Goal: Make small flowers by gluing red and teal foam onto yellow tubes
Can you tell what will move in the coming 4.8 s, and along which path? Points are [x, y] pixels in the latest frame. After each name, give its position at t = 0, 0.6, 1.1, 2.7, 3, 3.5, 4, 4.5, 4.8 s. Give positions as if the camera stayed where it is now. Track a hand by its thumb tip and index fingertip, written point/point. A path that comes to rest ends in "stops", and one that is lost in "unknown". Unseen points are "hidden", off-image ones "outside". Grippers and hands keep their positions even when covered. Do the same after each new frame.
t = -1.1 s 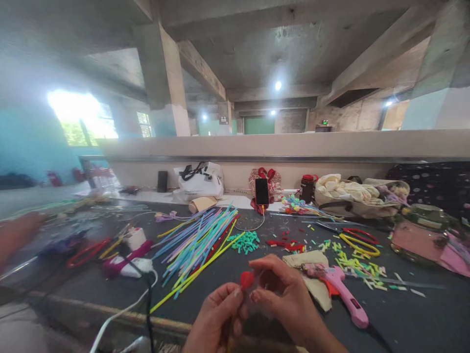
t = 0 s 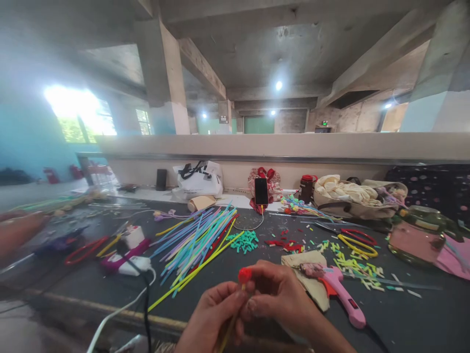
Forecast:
yellow tube with red foam flower: [245, 278] [251, 277] [258, 284] [243, 272] [244, 274] [229, 312] [231, 311] [232, 307] [233, 307]
left hand: [247, 292]/[246, 301] [249, 288]/[246, 306] [255, 294]/[249, 316] [242, 279]/[245, 287] unknown
right hand: [246, 312]/[242, 288] [255, 297]/[251, 265] [257, 299]/[253, 278] [244, 287]/[240, 285] [243, 288]/[243, 293] [236, 324]/[238, 336] [238, 324]/[241, 333] [238, 321]/[239, 328] [239, 320]/[240, 329]

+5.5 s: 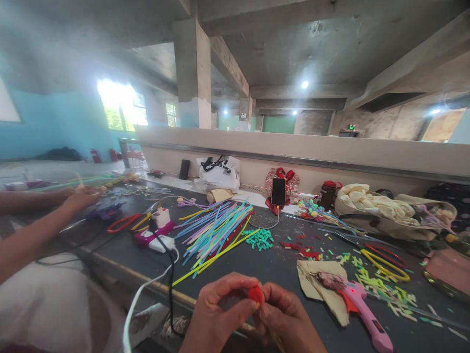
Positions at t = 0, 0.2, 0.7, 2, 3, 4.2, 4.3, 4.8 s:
yellow tube with red foam flower: [256, 296] [257, 296] [257, 295] [260, 297] [258, 295] [266, 298] [266, 297] [268, 281]
left hand: [256, 303]/[258, 291] [256, 303]/[260, 292] [255, 308]/[252, 266] [254, 310]/[248, 264] [264, 308]/[261, 281] [271, 310]/[274, 304] [271, 306]/[274, 306] [276, 295]/[275, 296]
right hand: [263, 310]/[260, 317] [263, 311]/[260, 317] [265, 307]/[262, 314] [266, 310]/[264, 316] [263, 308]/[264, 317] [273, 310]/[268, 317] [272, 308]/[269, 317] [274, 301]/[272, 314]

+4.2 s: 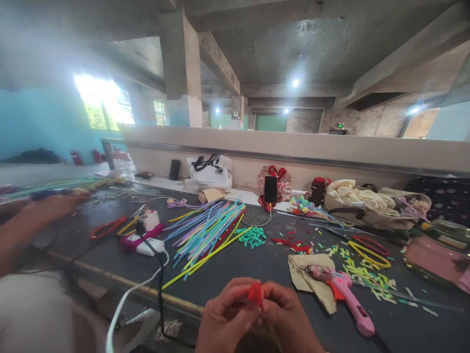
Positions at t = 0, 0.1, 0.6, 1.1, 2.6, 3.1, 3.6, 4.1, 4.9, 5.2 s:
yellow tube with red foam flower: [256, 294] [255, 294] [257, 277] [253, 273] [304, 296] [306, 296] [292, 289] [295, 304] [268, 277] [268, 280]
left hand: [259, 305]/[263, 299] [260, 302]/[263, 301] [265, 291]/[264, 292] [261, 287]/[255, 289] [289, 306]/[295, 324] [295, 306]/[301, 319] [288, 298]/[278, 307] [286, 305]/[277, 317] [268, 291]/[264, 299] [270, 295]/[270, 302]

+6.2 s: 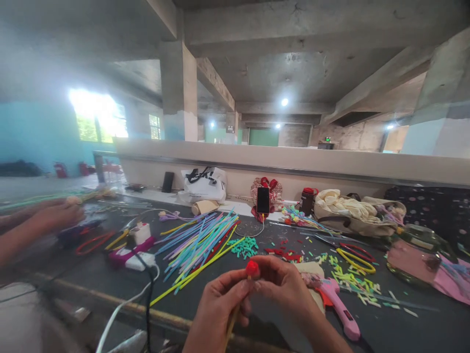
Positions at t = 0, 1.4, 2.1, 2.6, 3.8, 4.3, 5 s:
yellow tube with red foam flower: [252, 271] [257, 294] [255, 293] [260, 301] [240, 280] [241, 280] [248, 281]
left hand: [252, 280]/[254, 274] [255, 298]/[250, 320] [252, 295]/[247, 314] [257, 303]/[253, 327] [239, 289]/[243, 298] [239, 292]/[245, 307] [249, 288]/[247, 317]
right hand: [253, 288]/[250, 267] [255, 312]/[250, 287] [254, 307]/[251, 288] [261, 319]/[255, 304] [250, 291]/[244, 283] [244, 296]/[237, 272] [245, 297]/[240, 278]

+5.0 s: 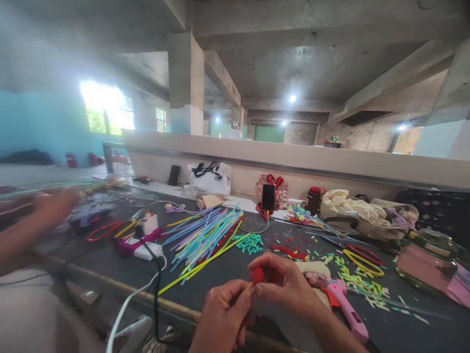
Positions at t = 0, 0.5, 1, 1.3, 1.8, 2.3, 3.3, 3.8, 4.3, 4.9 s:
yellow tube with red foam flower: [257, 277] [259, 281] [251, 273] [229, 255] [241, 252] [235, 263] [241, 262] [234, 259] [259, 260] [272, 273]
left hand: [258, 284]/[256, 313] [260, 295]/[262, 314] [253, 283]/[256, 302] [230, 263]/[240, 262] [238, 264]/[236, 247] [240, 262]/[237, 254] [250, 271]/[250, 277] [239, 269]/[240, 271] [260, 273]/[258, 282] [270, 283]/[265, 297]
right hand: [254, 293]/[249, 273] [260, 292]/[252, 286] [261, 292]/[255, 260] [250, 285]/[248, 303] [247, 269]/[245, 282] [248, 279]/[245, 293] [250, 280]/[244, 289] [255, 314]/[255, 333] [287, 300]/[280, 285] [270, 285]/[266, 268]

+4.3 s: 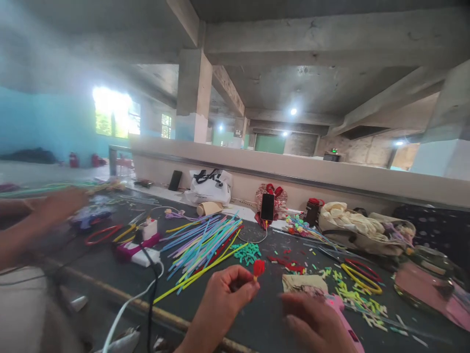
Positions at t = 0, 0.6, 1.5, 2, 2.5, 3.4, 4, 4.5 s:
yellow tube with red foam flower: [258, 270] [270, 284] [242, 268] [248, 271] [248, 273] [251, 273] [260, 276] [263, 279]
left hand: [258, 283]/[256, 293] [268, 295]/[262, 309] [245, 279]/[246, 292] [247, 281]/[244, 299] [244, 282]/[242, 302] [246, 286]/[250, 297] [254, 284]/[253, 302] [259, 292]/[261, 307]
right hand: [284, 312]/[277, 297] [267, 296]/[264, 278] [265, 289]/[260, 271] [251, 287]/[245, 261] [246, 291]/[241, 267] [258, 293]/[261, 301] [259, 292]/[257, 280] [272, 274]/[264, 270]

